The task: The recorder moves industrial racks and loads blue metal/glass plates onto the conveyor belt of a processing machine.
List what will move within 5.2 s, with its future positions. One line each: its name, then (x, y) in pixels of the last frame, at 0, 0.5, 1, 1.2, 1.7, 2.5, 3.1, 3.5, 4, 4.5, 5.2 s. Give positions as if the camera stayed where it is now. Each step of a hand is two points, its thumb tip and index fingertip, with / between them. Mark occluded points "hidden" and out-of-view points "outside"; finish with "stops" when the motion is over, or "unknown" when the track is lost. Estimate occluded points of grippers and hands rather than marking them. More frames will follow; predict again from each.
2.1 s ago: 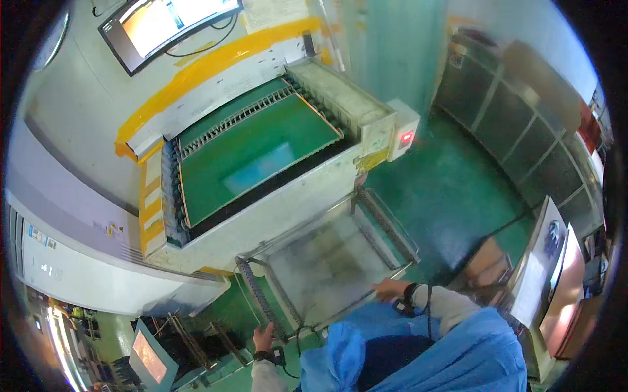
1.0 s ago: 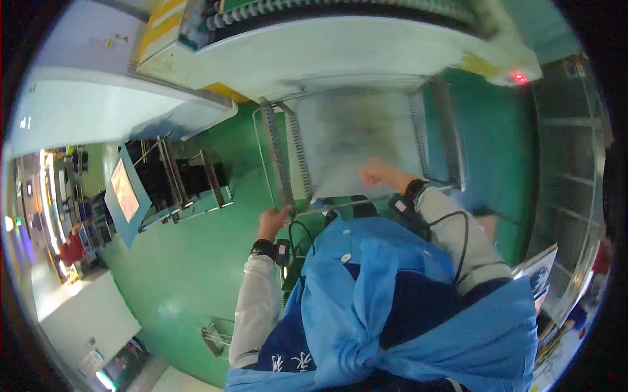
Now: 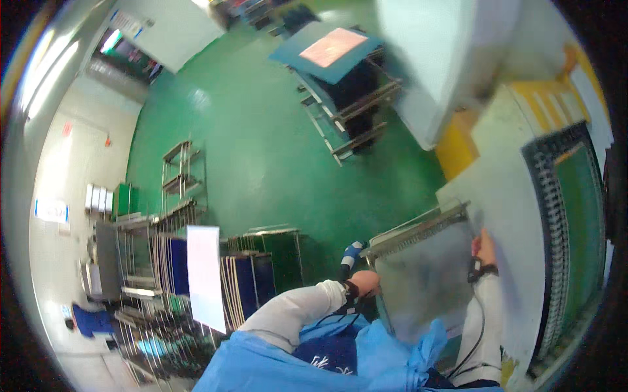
empty slotted metal rack: (427, 286) (438, 284) (438, 285) (437, 284) (434, 285) (431, 282) (437, 277) stops
left hand: (376, 290)/(371, 286) (378, 287)/(377, 286) (380, 289)/(374, 289) (380, 290)/(375, 289) (381, 288)/(373, 294) (360, 270)/(352, 273) (344, 248)/(342, 248) (341, 241)/(339, 243) (335, 234)/(334, 237) (388, 239)/(385, 232) (407, 235)/(400, 231)
right hand: (484, 228)/(478, 240) (483, 233)/(482, 239) (485, 236)/(483, 236) (485, 238)/(482, 238) (487, 238)/(487, 240) (369, 290)/(371, 303) (378, 298)/(386, 299) (397, 289)/(400, 291) (387, 288)/(392, 289) (376, 288)/(380, 285) (452, 354)/(468, 347)

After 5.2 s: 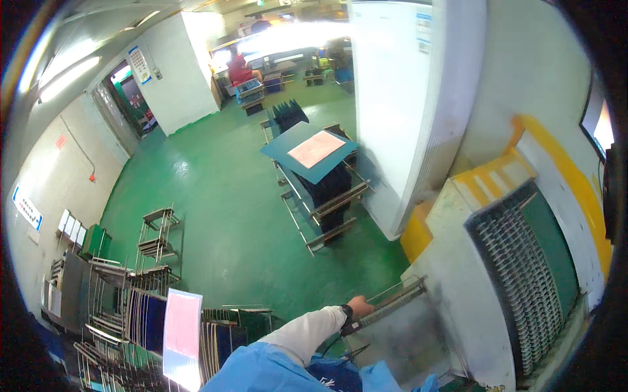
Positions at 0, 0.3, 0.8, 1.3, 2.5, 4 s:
empty slotted metal rack: (402, 341) (404, 340) (378, 312) (301, 230) (189, 191) (137, 210)
left hand: (374, 309)/(367, 307) (368, 308)/(361, 307) (326, 270)/(323, 277) (222, 216)/(225, 223) (152, 233)/(157, 235) (132, 227)/(136, 228)
right hand: outside outside (409, 332)/(418, 335) (412, 273)/(417, 274) (220, 155)/(227, 151) (142, 187)/(146, 185)

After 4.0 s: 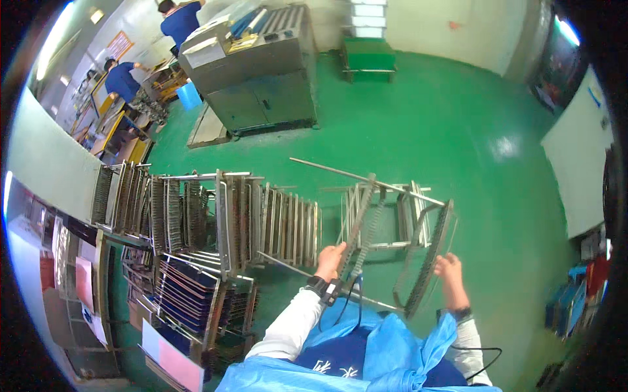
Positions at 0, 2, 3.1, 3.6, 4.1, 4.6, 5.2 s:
empty slotted metal rack: (388, 245) (374, 210) hidden hidden hidden hidden hidden
left hand: (344, 245)/(341, 256) (357, 258)/(354, 264) outside outside outside outside outside
right hand: (439, 258)/(447, 253) (416, 227)/(417, 226) (291, 293)/(295, 293) (255, 318)/(254, 316) (251, 357)/(252, 355) outside outside

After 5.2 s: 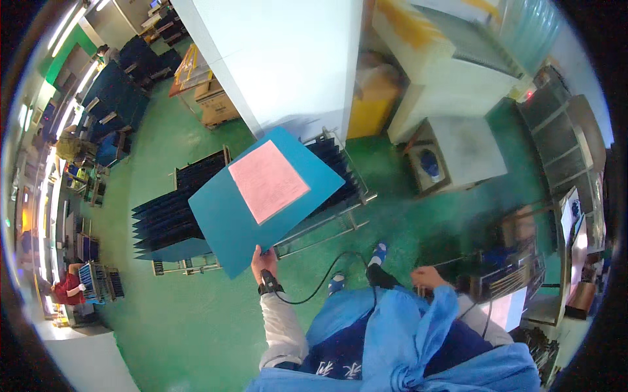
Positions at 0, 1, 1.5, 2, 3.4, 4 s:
large teal-blue plate: (263, 199) (490, 114) (515, 107) (505, 87) (472, 64) (468, 34)
pink document in plastic sleeve: (268, 181) (494, 112) (533, 129) (521, 100) (523, 106) (531, 136)
left hand: (256, 247)/(259, 244) (416, 141)/(416, 133) (478, 120)/(478, 112) (474, 94)/(473, 91) (462, 78)/(460, 77) (475, 53)/(469, 48)
right hand: (413, 275)/(413, 279) (494, 183)/(485, 177) (522, 161)/(520, 158) (535, 134)/(527, 131) (542, 112)/(539, 109) (545, 141)/(542, 140)

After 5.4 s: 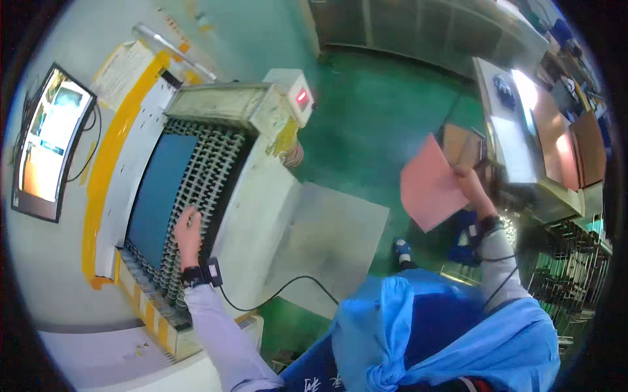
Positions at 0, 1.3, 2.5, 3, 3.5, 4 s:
pink document in plastic sleeve: (433, 184) (502, 162) (509, 158) stops
light blue board with pink sheet: (497, 351) (497, 351) (497, 351) (477, 357) (479, 357) (500, 338)
left hand: (197, 214)/(192, 208) (332, 246)/(328, 245) (385, 217)/(383, 216) (455, 239)/(451, 239) (484, 264)/(478, 262) (488, 271)/(482, 268)
right hand: (456, 178)/(453, 177) (526, 174)/(528, 171) (475, 348)/(471, 347) outside outside (460, 390)/(462, 386)

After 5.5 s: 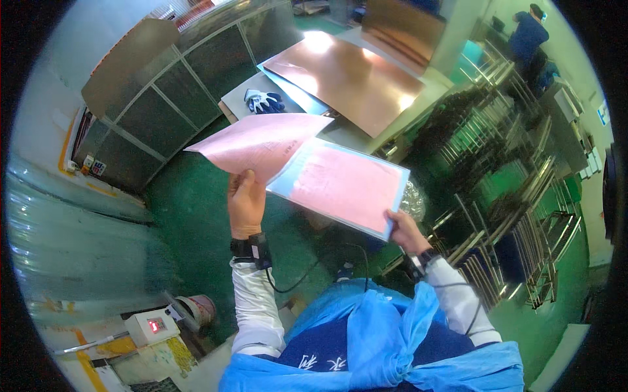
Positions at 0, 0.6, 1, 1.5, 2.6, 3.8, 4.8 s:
pink document in plastic sleeve: (260, 144) (313, 177) (313, 178) (312, 174) (364, 198) hidden hidden
light blue board with pink sheet: (339, 186) (306, 176) (306, 175) (306, 175) (306, 175) hidden hidden
metal rack of dark blue plates: (417, 267) (417, 267) (417, 267) (417, 267) (417, 267) (429, 344) (292, 377)
left hand: (248, 174)/(245, 159) (314, 213)/(318, 217) (306, 209)/(307, 213) (306, 209)/(305, 210) (433, 251)/(426, 256) (455, 305)/(445, 305) outside
right hand: (387, 211)/(383, 207) (363, 214)/(359, 221) (370, 195)/(373, 192) (356, 181)/(362, 173) (475, 327)/(466, 330) (393, 383)/(383, 376) (263, 354)/(262, 351)

